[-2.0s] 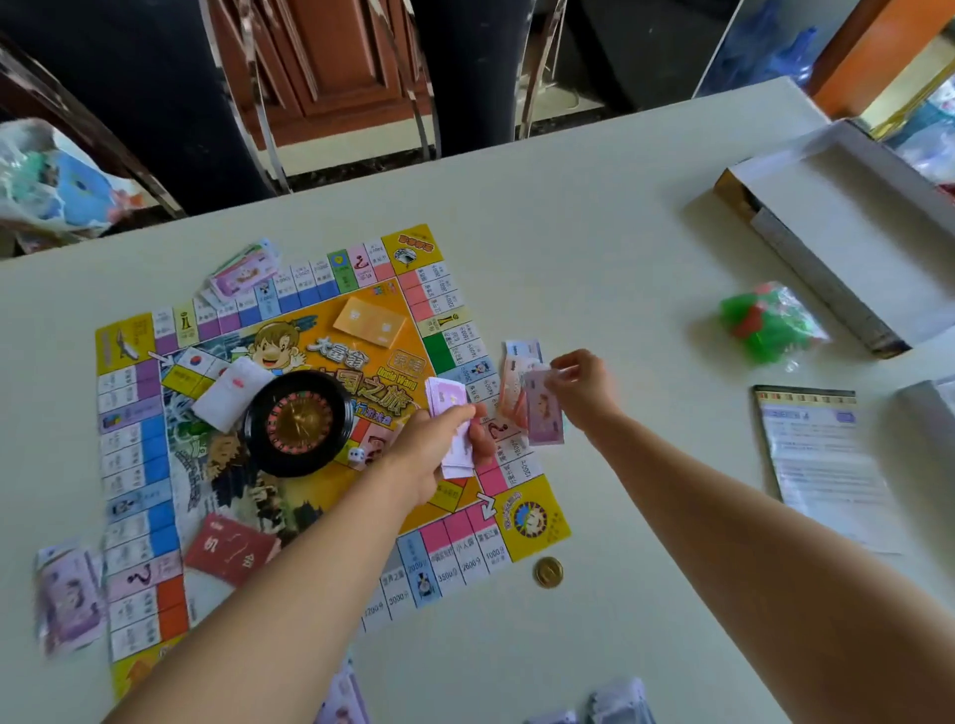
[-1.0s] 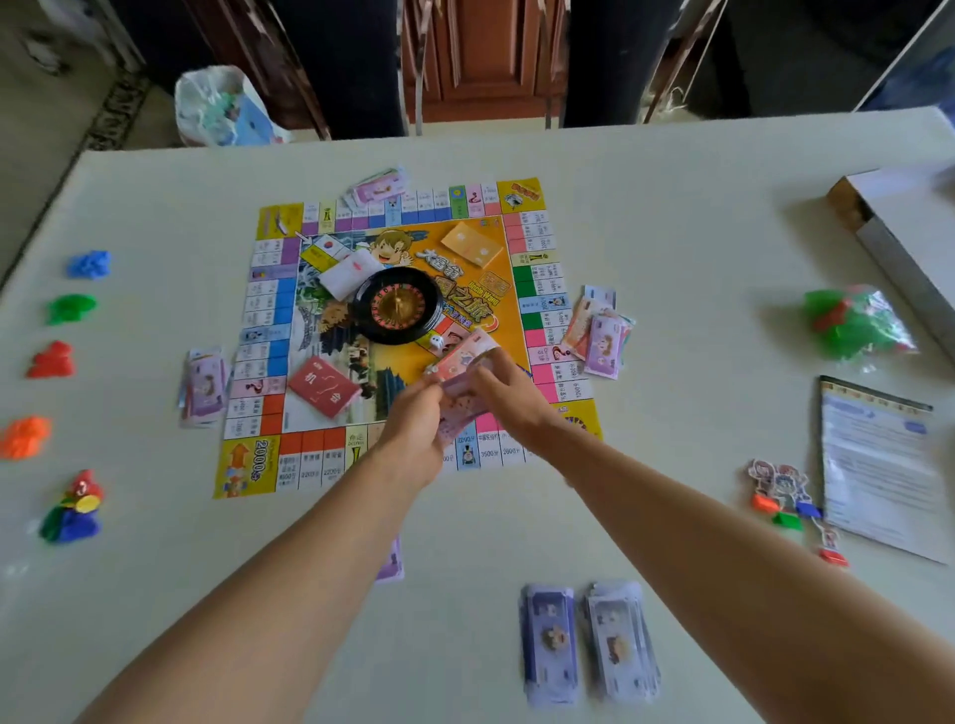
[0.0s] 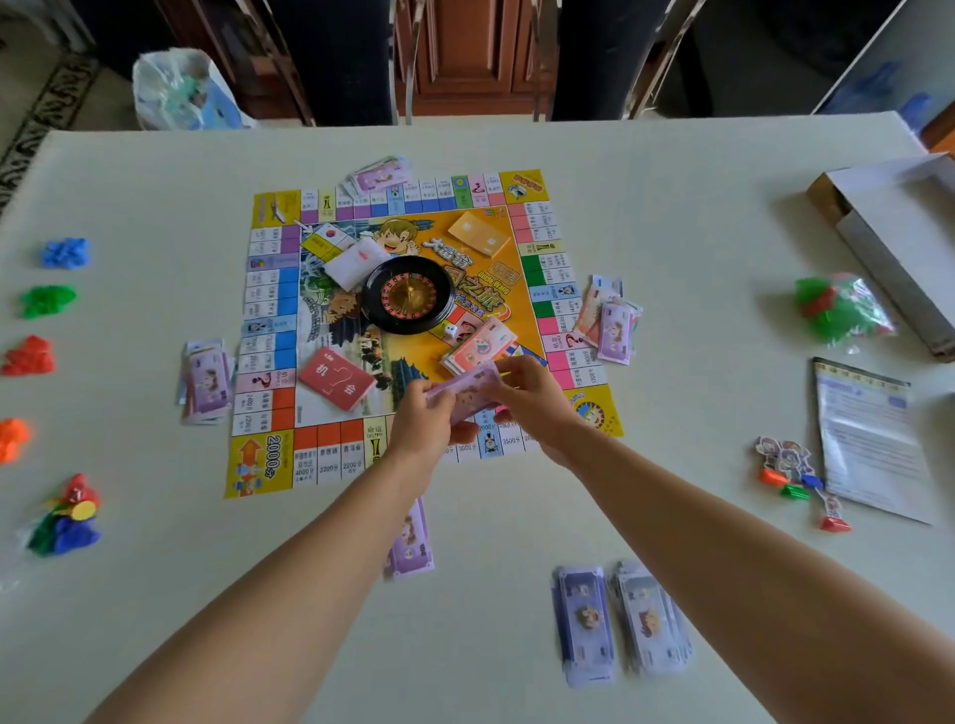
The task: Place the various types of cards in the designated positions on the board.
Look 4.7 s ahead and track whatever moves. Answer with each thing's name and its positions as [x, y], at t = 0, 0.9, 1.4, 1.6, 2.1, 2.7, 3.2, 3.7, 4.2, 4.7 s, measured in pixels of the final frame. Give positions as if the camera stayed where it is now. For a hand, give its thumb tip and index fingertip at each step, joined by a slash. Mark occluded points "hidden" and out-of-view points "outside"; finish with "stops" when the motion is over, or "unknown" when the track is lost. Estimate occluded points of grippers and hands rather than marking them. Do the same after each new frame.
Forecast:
stack of pink play money: [466, 393] [481, 347] stops
stack of purple play money: [585, 622] [585, 622] [585, 622] [585, 622] [585, 622] [572, 618] [574, 615] [572, 613] [555, 599] [495, 618]
left hand: [449, 388]/[448, 387] [474, 372]/[482, 345] [514, 450]/[519, 421] [565, 569]/[556, 524] [587, 674]/[534, 610] [581, 658]/[531, 600] [580, 658]/[528, 599] [579, 654]/[527, 596] [584, 611]/[570, 598] [507, 631]/[518, 616]
right hand: [482, 379]/[489, 373] [502, 337]/[491, 330] [557, 406]/[539, 402] [586, 495]/[570, 489] [580, 625]/[587, 560] [571, 628]/[576, 569] [576, 633]/[571, 565] [573, 626]/[567, 562] [571, 597]/[558, 571] [575, 674]/[577, 561]

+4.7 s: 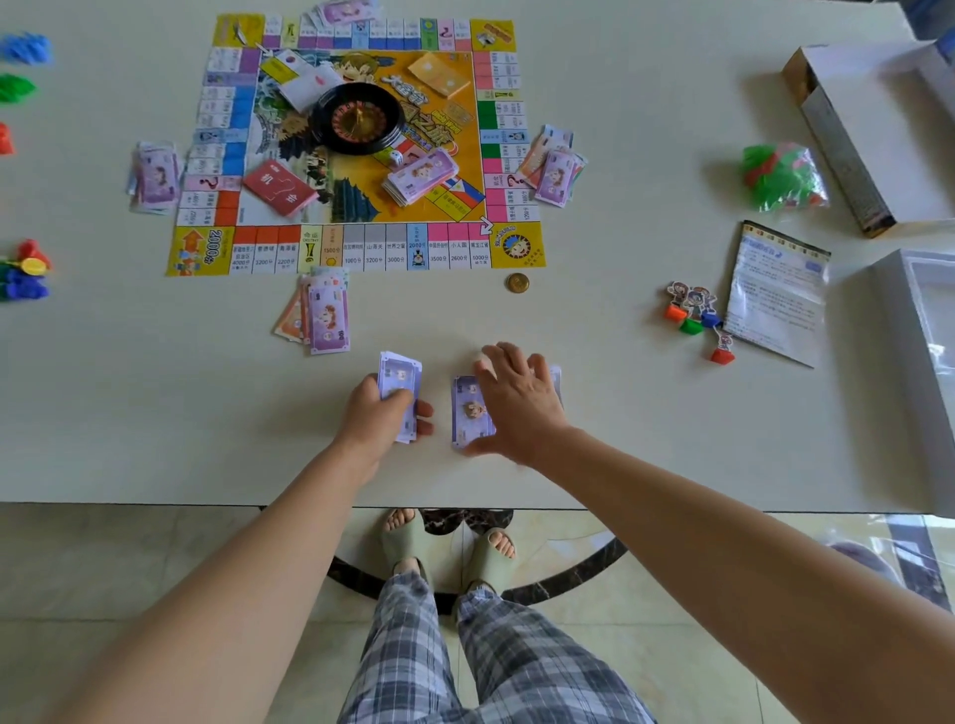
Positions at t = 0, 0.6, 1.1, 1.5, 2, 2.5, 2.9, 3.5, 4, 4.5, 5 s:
stack of purple play money: [398, 396] [412, 402] [441, 382] [421, 377] [296, 321] [193, 268] [114, 198] [91, 147] [196, 103] [264, 2] [315, 9]
purple play banknote: hidden hidden hidden hidden hidden hidden [176, 189] [160, 161] stops
purple play banknote: hidden hidden hidden hidden hidden hidden hidden hidden [231, 97] [333, 3] [354, 9]
left hand: [404, 399]/[416, 390] [418, 393]/[430, 399] [458, 374]/[472, 382] [444, 372]/[450, 370] [310, 309]/[324, 306] [210, 271]/[207, 270] [131, 192]/[126, 200] [119, 150]/[102, 149] [203, 97]/[216, 98] outside/[285, 6] [321, 15]/[329, 13]
right hand: [461, 445]/[480, 360] [465, 403]/[473, 370] [445, 400]/[452, 337] [429, 351]/[444, 360] [339, 307]/[346, 308] [269, 251]/[301, 238] [188, 191]/[203, 200] [154, 131]/[186, 128] [244, 87]/[238, 89] [356, 4]/[348, 5] outside/[382, 1]

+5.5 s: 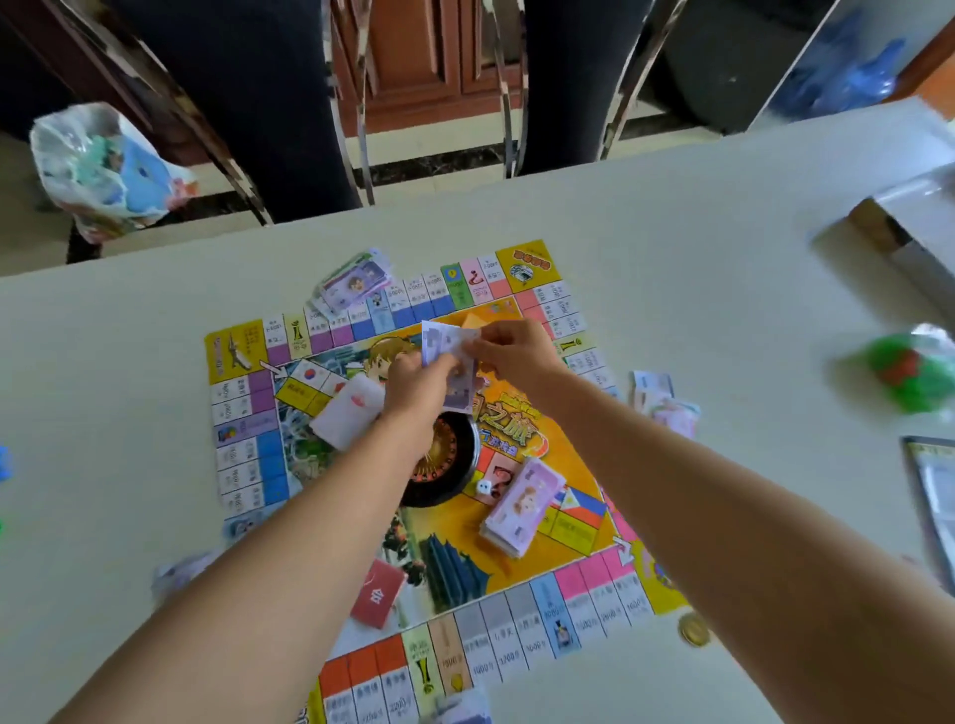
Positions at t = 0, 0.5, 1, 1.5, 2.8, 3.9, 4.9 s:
stack of purple play money: [446, 363] [616, 460] [665, 487] [642, 591] [529, 489] [524, 505] [524, 505]
left hand: [453, 360]/[456, 366] [617, 461]/[637, 468] [685, 485]/[699, 501] [626, 602]/[630, 594] [532, 547]/[540, 500] outside outside
right hand: [467, 348]/[480, 360] [681, 430]/[689, 434] [667, 462]/[658, 459] [642, 584]/[667, 593] [543, 484]/[540, 457] outside outside

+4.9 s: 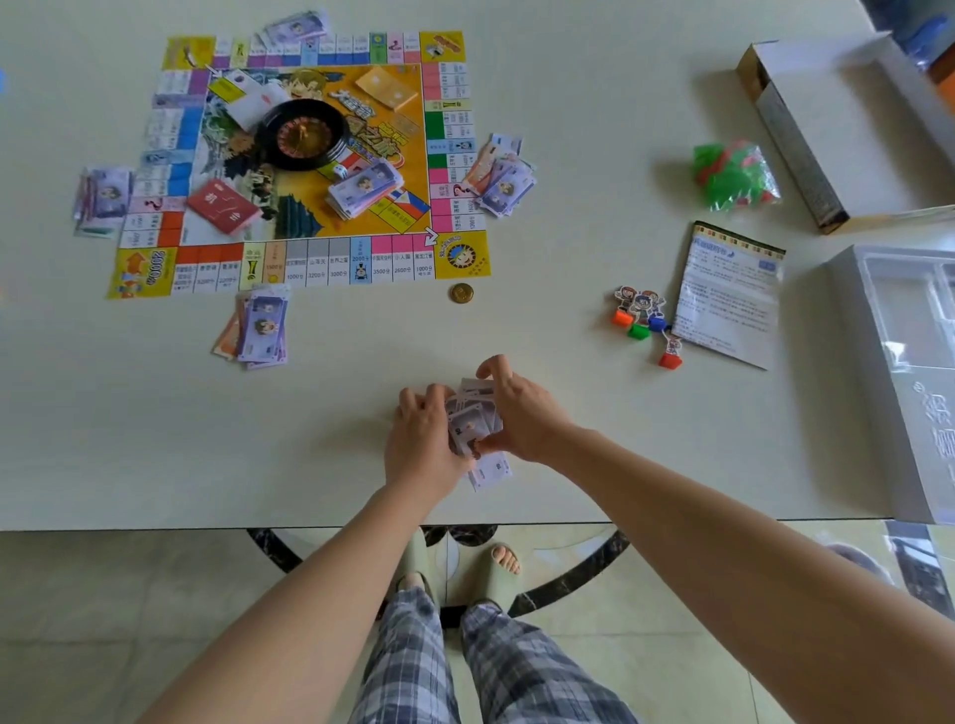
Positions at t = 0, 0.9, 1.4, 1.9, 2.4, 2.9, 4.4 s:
stack of grey play money: [476, 428] [475, 410] [448, 402] [391, 378] [303, 321] [203, 259] [175, 296]
grey play banknote: hidden hidden hidden [424, 367] [336, 310] [244, 260] [278, 326]
left hand: [472, 452]/[446, 399] [486, 425]/[502, 420] [477, 403]/[479, 402] [408, 375]/[423, 378] [309, 309]/[330, 315] [212, 265]/[227, 256] [168, 277]/[192, 290]
right hand: [474, 449]/[486, 380] [484, 387]/[495, 382] [476, 375]/[485, 369] [418, 327]/[422, 326] [333, 279]/[340, 282] [248, 239]/[255, 238] [190, 263]/[200, 267]

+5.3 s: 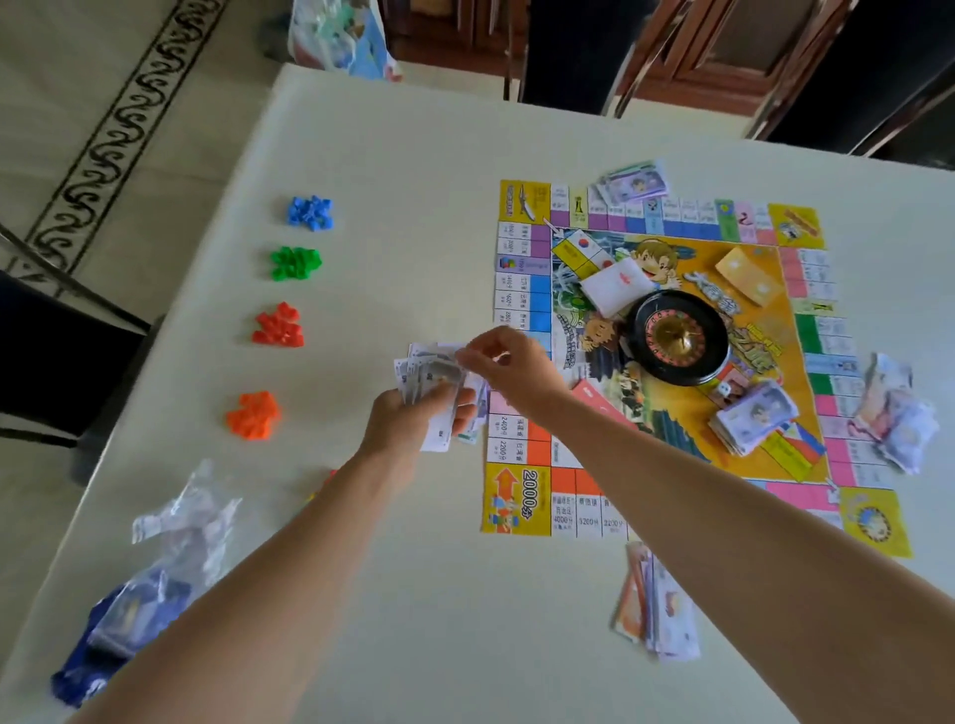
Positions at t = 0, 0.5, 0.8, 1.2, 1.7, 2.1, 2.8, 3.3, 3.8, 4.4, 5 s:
stack of grey play money: [428, 396] [529, 328] [553, 239] [601, 188] [658, 214] [812, 303] [870, 404] [849, 483] [820, 555] [813, 622] [808, 577]
grey play banknote: hidden hidden [620, 237] [638, 178] [635, 185] stops
grey play banknote: hidden hidden hidden hidden hidden [851, 327] [912, 431] stops
left hand: [461, 385]/[462, 391] [555, 317]/[541, 330] [566, 250]/[576, 253] [615, 193]/[616, 191] [692, 209]/[660, 218] [814, 310]/[818, 320] [904, 412]/[866, 406] [895, 486]/[870, 495] [798, 562]/[771, 538] [784, 633]/[780, 604] [799, 582]/[779, 569]
right hand: [457, 355]/[469, 355] [559, 308]/[562, 319] [650, 226]/[644, 238] [666, 167]/[656, 177] [688, 203]/[689, 209] [857, 307]/[858, 305] [923, 385]/[913, 385] [852, 466]/[840, 455] [834, 543]/[842, 550] [833, 645]/[828, 613] [832, 570]/[828, 570]

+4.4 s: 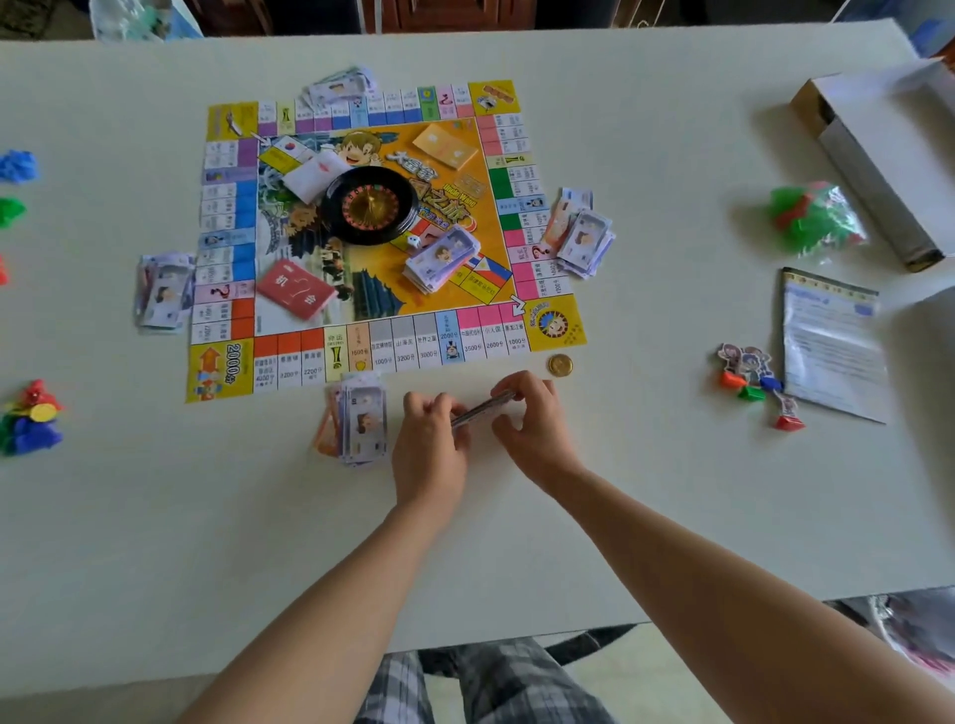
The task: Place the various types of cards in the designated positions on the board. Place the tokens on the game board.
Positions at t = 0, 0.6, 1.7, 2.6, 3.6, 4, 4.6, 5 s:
stack of grey play money: [483, 408] [469, 370] [447, 249] [444, 256] stops
green and orange character tokens: [739, 373] [739, 373] [739, 373] [717, 360] [651, 370] [571, 380] [262, 355] [183, 354]
blue character token: [768, 376] [768, 376] [768, 376] [768, 376] [737, 361] [630, 361] [301, 364] [245, 330]
red character token: [788, 415] [788, 415] [788, 415] [790, 410] [749, 342] [636, 334] [310, 337] [253, 327]
left hand: [460, 423]/[458, 401] [458, 374]/[448, 370] [443, 295]/[436, 265] [749, 392]/[743, 361] [652, 357]/[661, 340] [595, 330]/[595, 347] [278, 340]/[266, 353] [191, 346]/[179, 346]
right hand: [503, 422]/[494, 396] [485, 357]/[486, 360] [493, 263]/[480, 246] [788, 419]/[800, 412] [733, 355]/[735, 369] [627, 349]/[620, 366] [300, 347]/[297, 368] [240, 336]/[238, 340]

